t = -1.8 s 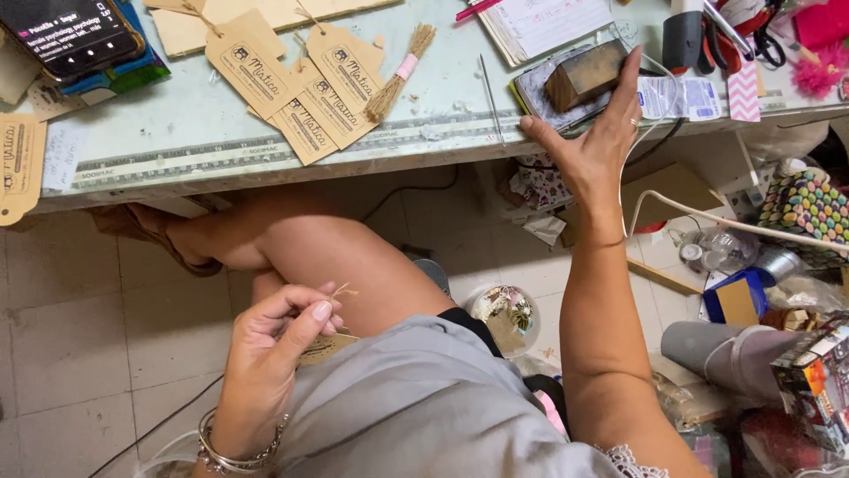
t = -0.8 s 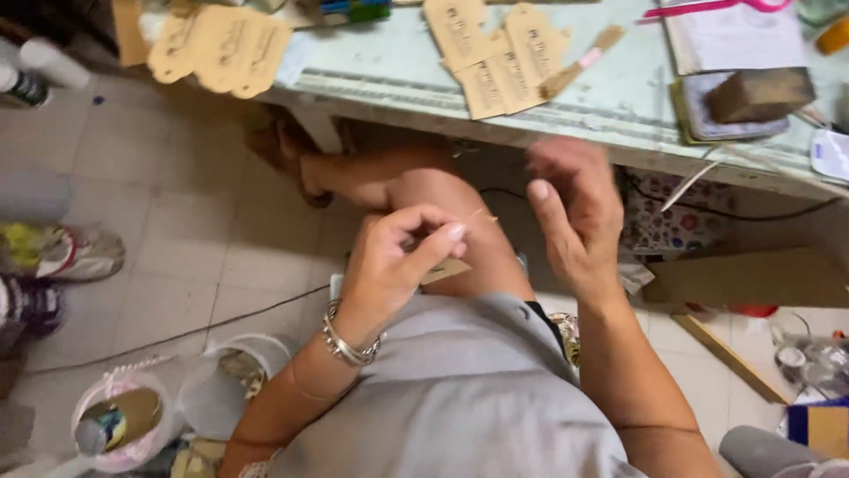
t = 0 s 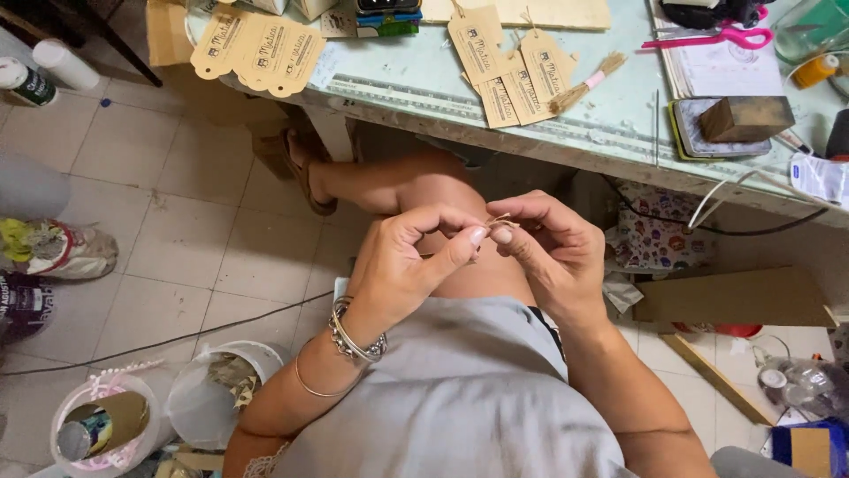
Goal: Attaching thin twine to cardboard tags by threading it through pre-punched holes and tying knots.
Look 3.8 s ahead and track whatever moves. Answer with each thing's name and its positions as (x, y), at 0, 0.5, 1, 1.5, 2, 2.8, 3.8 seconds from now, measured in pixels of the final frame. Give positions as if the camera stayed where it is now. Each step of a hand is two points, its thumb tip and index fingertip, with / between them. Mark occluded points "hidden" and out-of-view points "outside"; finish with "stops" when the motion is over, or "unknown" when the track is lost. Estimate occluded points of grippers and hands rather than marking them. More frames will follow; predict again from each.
left hand: (484, 231)/(484, 230) (482, 237)/(488, 240) (477, 205)/(476, 218) (516, 185)/(521, 194) (532, 179)/(531, 189) (528, 178)/(529, 181) (540, 158)/(537, 164)
right hand: (495, 229)/(493, 205) (512, 215)/(497, 213) (517, 179)/(514, 169) (573, 138)/(559, 144) (604, 129)/(573, 136) (589, 133)/(568, 132) (574, 133)/(572, 112)

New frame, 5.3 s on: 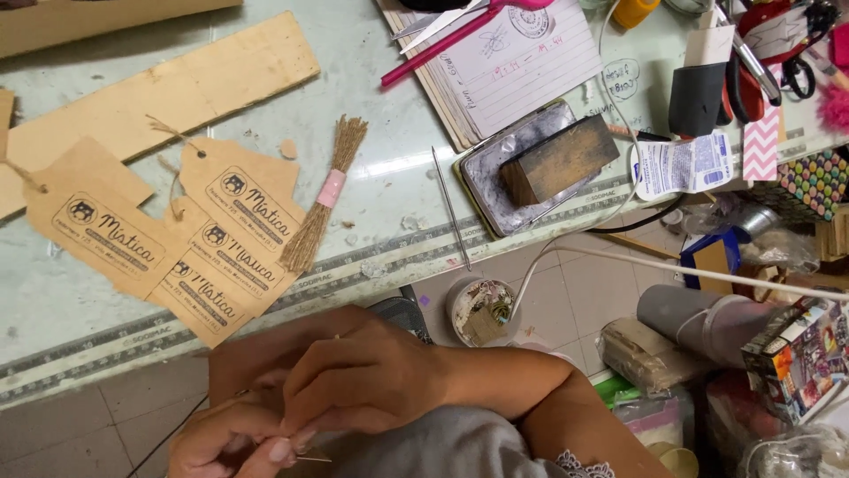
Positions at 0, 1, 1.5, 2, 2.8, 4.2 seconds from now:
left hand: (295, 432)/(298, 443) outside outside outside outside outside
right hand: (309, 429)/(286, 419) outside/(269, 452) outside outside outside outside

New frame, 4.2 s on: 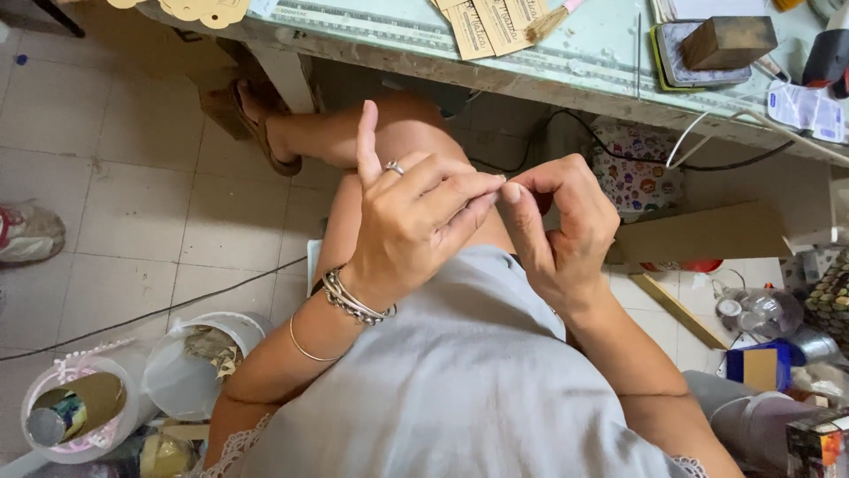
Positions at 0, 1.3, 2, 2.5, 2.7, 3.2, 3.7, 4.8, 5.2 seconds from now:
kraft tag threaded with twine: hidden (456, 213) (483, 221) (467, 212) (465, 213) (451, 236) (445, 233) (449, 248) (455, 256)
left hand: (491, 184)/(500, 182) (497, 190)/(495, 186) (495, 190)/(484, 163) (501, 190)/(506, 173) (491, 187)/(504, 174) (500, 200)/(501, 192) (493, 199)/(492, 186) (497, 205)/(497, 187) (501, 196)/(502, 189)
right hand: (515, 183)/(510, 188) (503, 192)/(509, 196) (519, 189)/(518, 194) (510, 194)/(517, 169) (523, 181)/(516, 174) (568, 169)/(543, 159) (514, 192)/(520, 187) (518, 192)/(518, 196) (515, 195)/(517, 195)

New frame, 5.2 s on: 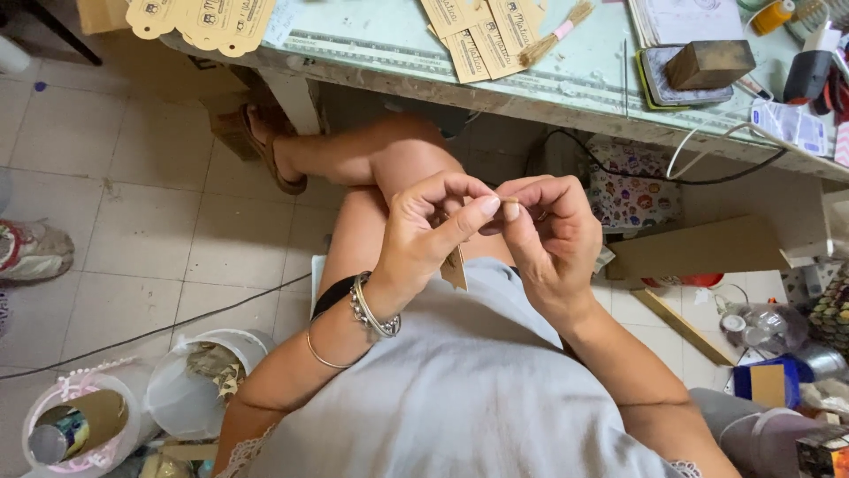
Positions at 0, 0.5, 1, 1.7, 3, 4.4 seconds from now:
kraft tag threaded with twine: (454, 263) (453, 268) (447, 270) (449, 273) (461, 219) (464, 219)
right hand: (509, 205)/(510, 205) (517, 204)/(516, 207) (510, 216)/(514, 174) (507, 214)/(503, 189) (506, 208)/(505, 197) (505, 207)/(499, 194)

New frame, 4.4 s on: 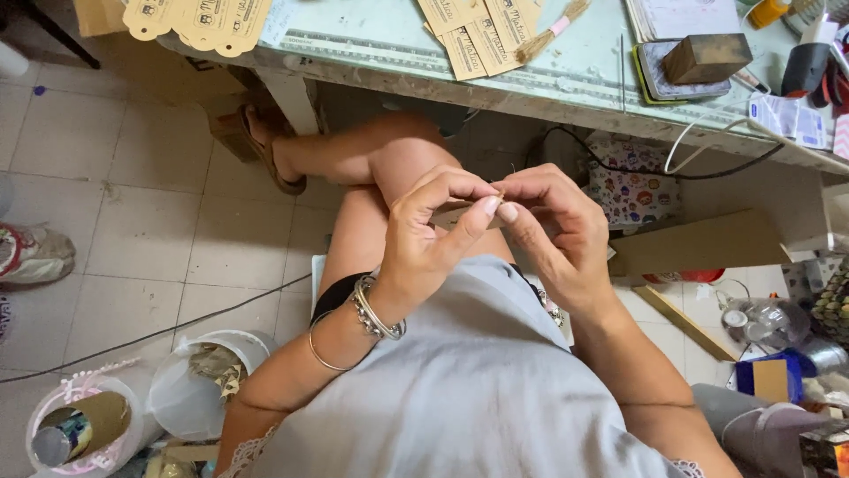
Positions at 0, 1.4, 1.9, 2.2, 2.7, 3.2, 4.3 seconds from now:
kraft tag threaded with twine: (462, 216) hidden hidden (476, 217) (460, 210) (458, 210) (471, 243)
left hand: (492, 203)/(494, 200) (497, 201)/(501, 196) (486, 195)/(486, 191) (486, 200)/(495, 201) (474, 191)/(479, 190) (476, 192)/(483, 195) (485, 198)/(495, 189)
right hand: (503, 204)/(496, 191) (496, 201)/(506, 206) (506, 194)/(505, 198) (509, 190)/(508, 193) (491, 200)/(498, 192) (496, 192)/(504, 184) (508, 184)/(510, 192)

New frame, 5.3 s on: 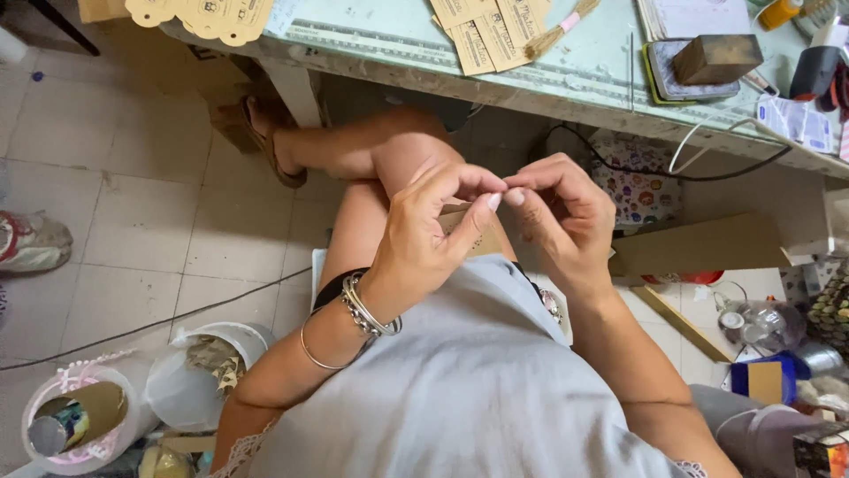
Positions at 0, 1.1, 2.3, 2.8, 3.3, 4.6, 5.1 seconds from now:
kraft tag threaded with twine: (475, 235) (471, 205) outside stops
scalloped kraft tag: hidden hidden (231, 17) (235, 21) hidden (311, 97) (312, 103)
left hand: (493, 196)/(502, 187) (447, 153)/(454, 142) (277, 468)/(335, 440) outside/(316, 462) (229, 459)/(323, 447) (294, 94)/(291, 88) (297, 103)/(291, 83)
right hand: (510, 192)/(507, 182) (470, 220)/(465, 198) (347, 61)/(352, 25) (252, 40)/(230, 23) outside outside outside

